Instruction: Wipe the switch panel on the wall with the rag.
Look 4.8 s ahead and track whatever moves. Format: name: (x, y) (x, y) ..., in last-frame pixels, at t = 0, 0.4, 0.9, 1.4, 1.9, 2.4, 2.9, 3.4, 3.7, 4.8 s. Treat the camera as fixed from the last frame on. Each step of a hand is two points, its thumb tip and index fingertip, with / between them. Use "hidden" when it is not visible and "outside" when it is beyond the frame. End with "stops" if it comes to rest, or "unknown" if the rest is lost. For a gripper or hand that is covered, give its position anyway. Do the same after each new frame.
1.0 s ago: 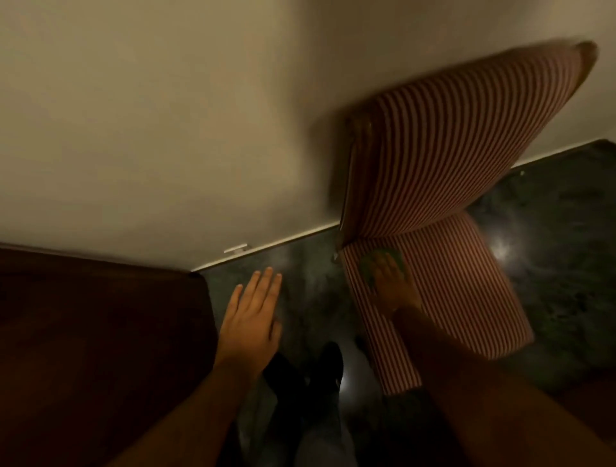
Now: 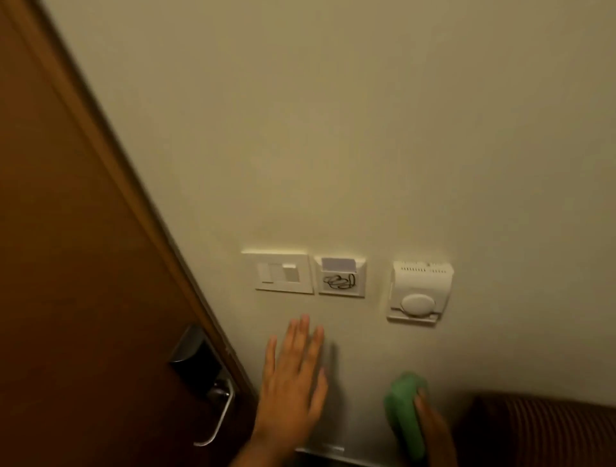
green rag: (405, 412) (343, 317) (349, 308) (336, 307) (350, 305) (353, 304) (349, 301) (334, 297) (321, 296) (317, 293)
left hand: (322, 373)/(315, 318) (295, 177)/(271, 125) (292, 168)/(272, 122) (289, 167)/(275, 124) (289, 166)/(267, 123) stops
right hand: (408, 394)/(409, 364) (350, 348)/(342, 306) (343, 323)/(346, 295) (334, 311)/(335, 294) (351, 310)/(350, 292) (357, 305)/(357, 290) (351, 305)/(349, 285) (335, 300)/(328, 282) (313, 306)/(312, 281) (317, 301)/(310, 275)

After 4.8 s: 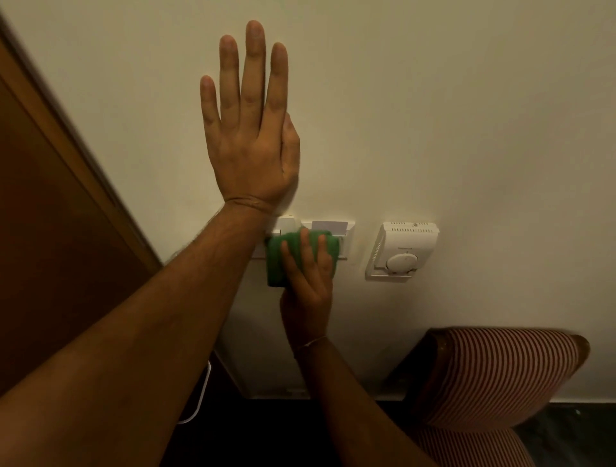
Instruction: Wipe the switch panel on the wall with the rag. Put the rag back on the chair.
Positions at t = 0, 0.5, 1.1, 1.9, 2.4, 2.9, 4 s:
green rag: (300, 256) (315, 256) (288, 261) (328, 259) (321, 274) (362, 230) outside
left hand: (272, 110)/(250, 46) (267, 110)/(250, 51) (269, 111)/(250, 48) (267, 111)/(246, 48) (268, 109)/(248, 44) (276, 165)/(253, 103) outside
right hand: (299, 264)/(294, 238) (314, 270)/(309, 239) (286, 272)/(277, 246) (333, 269)/(327, 246) (316, 283)/(308, 257) (365, 257)/(358, 208) outside

